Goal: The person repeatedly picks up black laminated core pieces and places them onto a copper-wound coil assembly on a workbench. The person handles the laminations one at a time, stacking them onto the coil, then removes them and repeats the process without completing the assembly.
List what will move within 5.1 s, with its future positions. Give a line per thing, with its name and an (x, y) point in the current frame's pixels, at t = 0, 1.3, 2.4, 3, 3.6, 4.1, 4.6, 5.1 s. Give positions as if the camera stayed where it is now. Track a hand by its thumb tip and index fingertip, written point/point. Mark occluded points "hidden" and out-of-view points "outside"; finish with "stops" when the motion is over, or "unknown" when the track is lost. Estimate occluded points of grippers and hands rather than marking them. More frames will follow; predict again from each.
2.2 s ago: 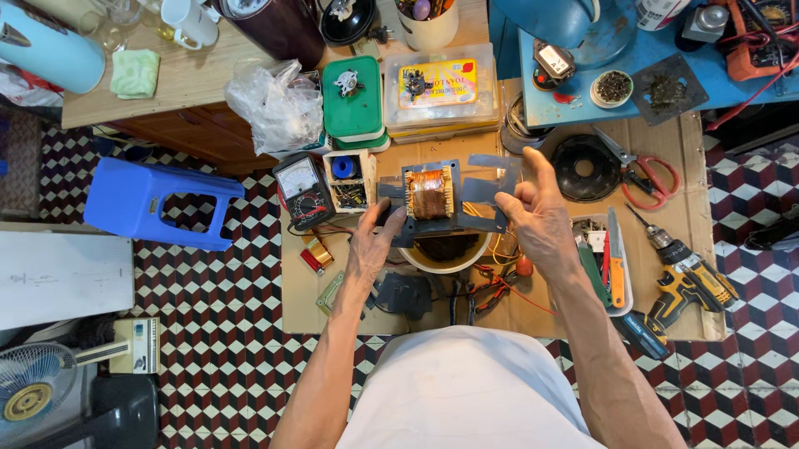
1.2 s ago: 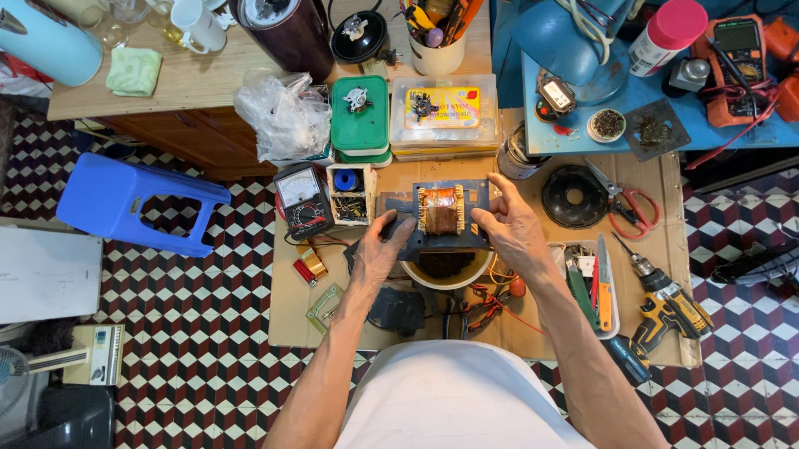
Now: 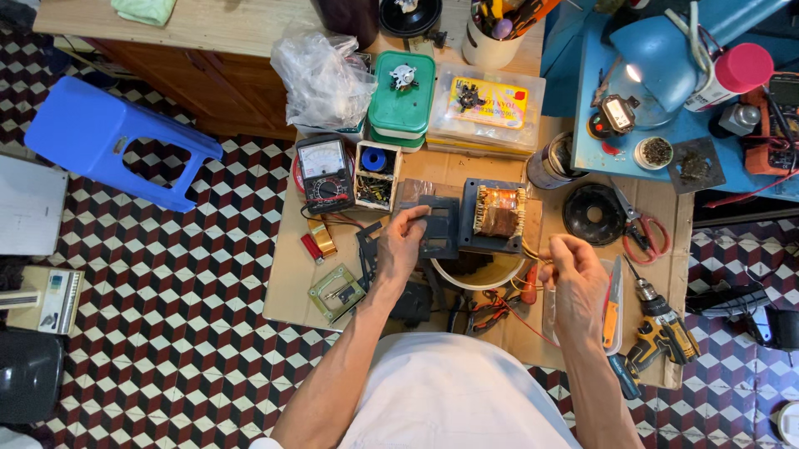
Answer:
black E-shaped lamination: (436, 227) (488, 313) (563, 299) (575, 317) (553, 324) (494, 290) (454, 221) (465, 222)
black E-shaped lamination: hidden (577, 319) (610, 335) (626, 317) (606, 324) (579, 310) (611, 298) (599, 290)
left hand: (424, 223)/(424, 206) (464, 287)/(470, 281) (558, 312)/(551, 325) (553, 324)/(552, 334) (555, 336)/(560, 335) (471, 301)/(481, 301) (433, 220)/(443, 224) (446, 217)/(452, 221)
right hand: (552, 244)/(544, 244) (593, 328)/(604, 299) (601, 346)/(596, 342) (650, 341)/(612, 339) (597, 339)/(594, 334) (587, 327)/(586, 323) (614, 317)/(659, 291) (610, 304)/(647, 277)

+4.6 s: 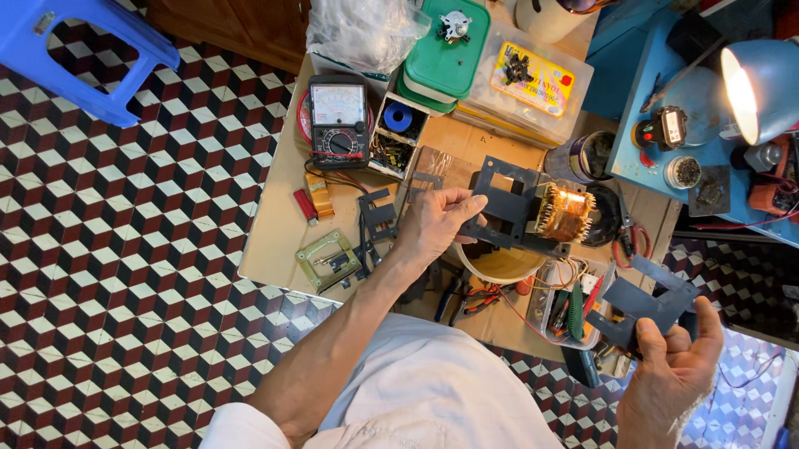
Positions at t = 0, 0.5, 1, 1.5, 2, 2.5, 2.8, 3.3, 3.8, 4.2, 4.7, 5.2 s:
copper-wound transformer coil assembly: (563, 213) (563, 213) (563, 213) (563, 213) (555, 209) (553, 205) (537, 207) (531, 206) (527, 206) (544, 210) stops
black E-shaped lamination: (502, 205) (508, 205) (521, 211) (516, 203) hidden hidden hidden hidden hidden hidden hidden hidden
black E-shaped lamination: (644, 306) (634, 296) (618, 271) (610, 245) (608, 237) (609, 257) (542, 216) (584, 235) (609, 242) (624, 231) (613, 237) (615, 245)
left hand: (481, 200)/(483, 203) (492, 198)/(490, 201) (505, 208)/(502, 202) (512, 214)/(501, 201) (519, 216)/(516, 172) (518, 213)/(506, 179) (507, 212)/(499, 182) (503, 216)/(489, 188) (502, 215)/(490, 189) (516, 220)/(503, 194) (504, 214)/(490, 185) (509, 216)/(496, 186)
right hand: (646, 326)/(695, 307) (647, 313)/(683, 290) (637, 290)/(657, 266) (628, 262)/(631, 250) (625, 256)/(625, 245) (617, 269)/(616, 263) (559, 226)/(562, 223) (600, 247)/(601, 243) (629, 258)/(623, 252) (633, 253)/(627, 244) (636, 250)/(617, 243) (638, 258)/(643, 230)

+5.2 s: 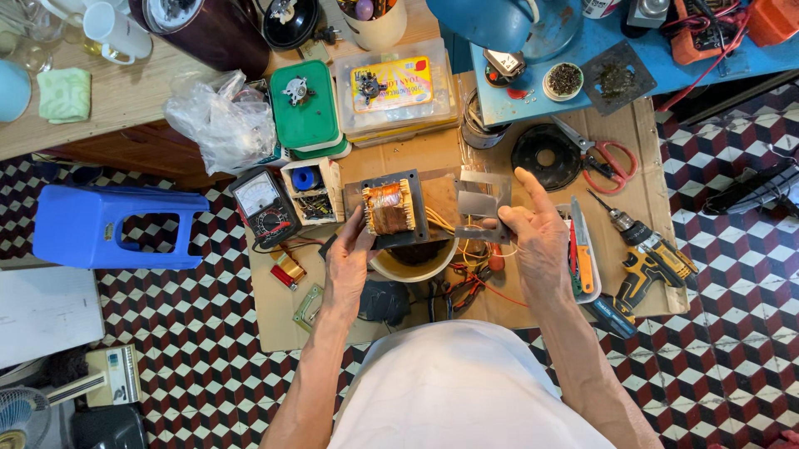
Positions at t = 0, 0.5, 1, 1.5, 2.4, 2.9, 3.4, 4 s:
black E-shaped lamination: (483, 206) (491, 204) (469, 211) (439, 209) (488, 201) (434, 203) (421, 208) hidden
right hand: (505, 210)/(512, 178) (513, 214)/(512, 209) (488, 206)/(481, 191) (454, 201)/(451, 193) (505, 203)/(504, 181) (448, 202)/(448, 184) (432, 210)/(433, 191) (423, 227)/(425, 199)

